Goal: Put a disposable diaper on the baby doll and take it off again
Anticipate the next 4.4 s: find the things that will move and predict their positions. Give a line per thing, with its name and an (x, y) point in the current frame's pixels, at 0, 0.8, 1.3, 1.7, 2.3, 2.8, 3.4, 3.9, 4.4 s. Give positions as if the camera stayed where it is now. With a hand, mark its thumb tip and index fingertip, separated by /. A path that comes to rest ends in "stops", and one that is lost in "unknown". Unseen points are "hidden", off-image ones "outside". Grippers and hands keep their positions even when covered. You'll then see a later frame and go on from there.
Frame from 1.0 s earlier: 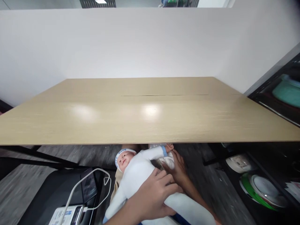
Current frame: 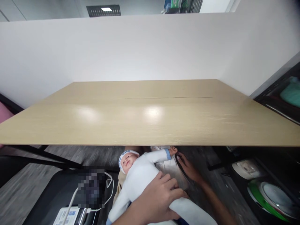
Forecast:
baby doll in white outfit: (144, 183) (141, 192) (154, 202) (169, 159) (155, 127) (150, 100) (151, 93) (149, 91) (149, 91)
left hand: (181, 218)/(185, 196) (178, 212)/(177, 202) (138, 217)/(141, 208) (139, 148)/(134, 129) (133, 124)/(127, 120) (136, 100)/(131, 95) (136, 95)/(132, 93) (134, 95)/(138, 96) (153, 168)/(154, 174)
right hand: (177, 155)/(178, 152) (145, 168)/(142, 161) (173, 177)/(167, 157) (192, 140)/(187, 130) (175, 122)/(176, 119) (166, 101)/(168, 99) (165, 96)/(167, 92) (165, 98)/(162, 99) (179, 164)/(179, 167)

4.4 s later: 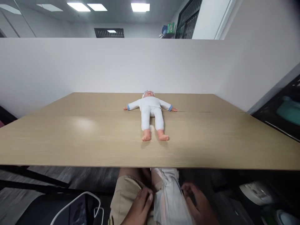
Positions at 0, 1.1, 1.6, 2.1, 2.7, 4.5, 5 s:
baby doll in white outfit: (150, 105) (150, 105) (150, 105) (150, 105) (151, 106) (147, 94) (149, 101)
white disposable diaper: (169, 197) (162, 173) (160, 173) (158, 170) (158, 170) (150, 126) (150, 125)
right hand: (184, 191)/(184, 193) (179, 211)/(172, 191) (173, 180)/(174, 173) (153, 163)/(147, 147) (155, 164)/(148, 145) (153, 111)/(152, 109) (162, 118)/(156, 110)

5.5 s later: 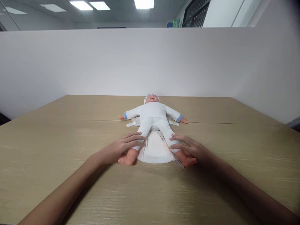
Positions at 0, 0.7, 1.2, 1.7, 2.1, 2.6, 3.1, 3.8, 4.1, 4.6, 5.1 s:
baby doll in white outfit: (153, 116) (153, 125) stops
white disposable diaper: (156, 147) (155, 146) (154, 120) (153, 132) (155, 136) (154, 136) (154, 135) (152, 135) (151, 136) (154, 134) (154, 134)
left hand: (129, 155)/(146, 147) (146, 155)/(147, 148) (148, 107)/(147, 111) (143, 117)/(141, 122) (170, 122)/(166, 120) (171, 131)/(168, 124) (170, 132)/(167, 121) (133, 133)/(128, 133) (134, 121)/(130, 128) (147, 116)/(143, 122) (149, 153)/(147, 155)
right hand: (183, 150)/(171, 150) (171, 161)/(169, 148) (164, 111)/(162, 115) (169, 124)/(171, 129) (179, 135)/(183, 135) (176, 138)/(183, 139) (163, 120)/(169, 125) (147, 123)/(148, 122) (142, 125)/(148, 123) (151, 119)/(150, 112) (160, 154)/(159, 153)

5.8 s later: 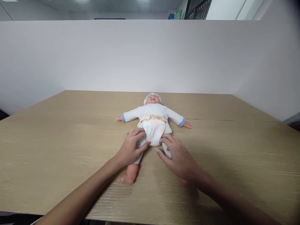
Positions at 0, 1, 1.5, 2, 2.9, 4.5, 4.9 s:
left hand: (150, 142)/(147, 143) (150, 140)/(149, 141) (149, 136)/(149, 135) (149, 136)/(148, 136) (149, 136)/(147, 136) (135, 130)/(136, 129) (137, 118)/(135, 111)
right hand: (158, 149)/(158, 146) (162, 145)/(162, 143) (160, 147)/(161, 141) (161, 145)/(159, 141) (162, 140)/(168, 135) (176, 138)/(174, 135) (170, 118)/(173, 113)

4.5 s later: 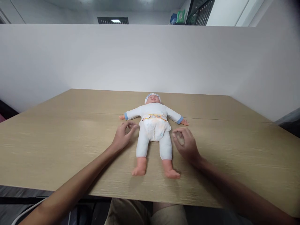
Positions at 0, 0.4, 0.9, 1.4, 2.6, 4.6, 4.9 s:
baby doll in white outfit: (154, 117) (154, 117) (174, 137) outside outside outside outside
white disposable diaper: (154, 128) (154, 128) (189, 155) outside outside stops
left hand: (137, 126)/(138, 125) (139, 116)/(137, 110) (144, 146)/(136, 135) outside unknown
right hand: (173, 134)/(172, 131) (169, 116)/(172, 112) (181, 128)/(178, 124) outside outside outside outside

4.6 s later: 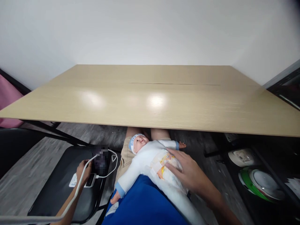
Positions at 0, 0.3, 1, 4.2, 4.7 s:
baby doll in white outfit: (155, 164) (155, 164) (157, 163) (148, 163) (150, 162)
right hand: (167, 163)/(166, 150) (171, 163)/(166, 154) (178, 147)/(175, 145) unknown

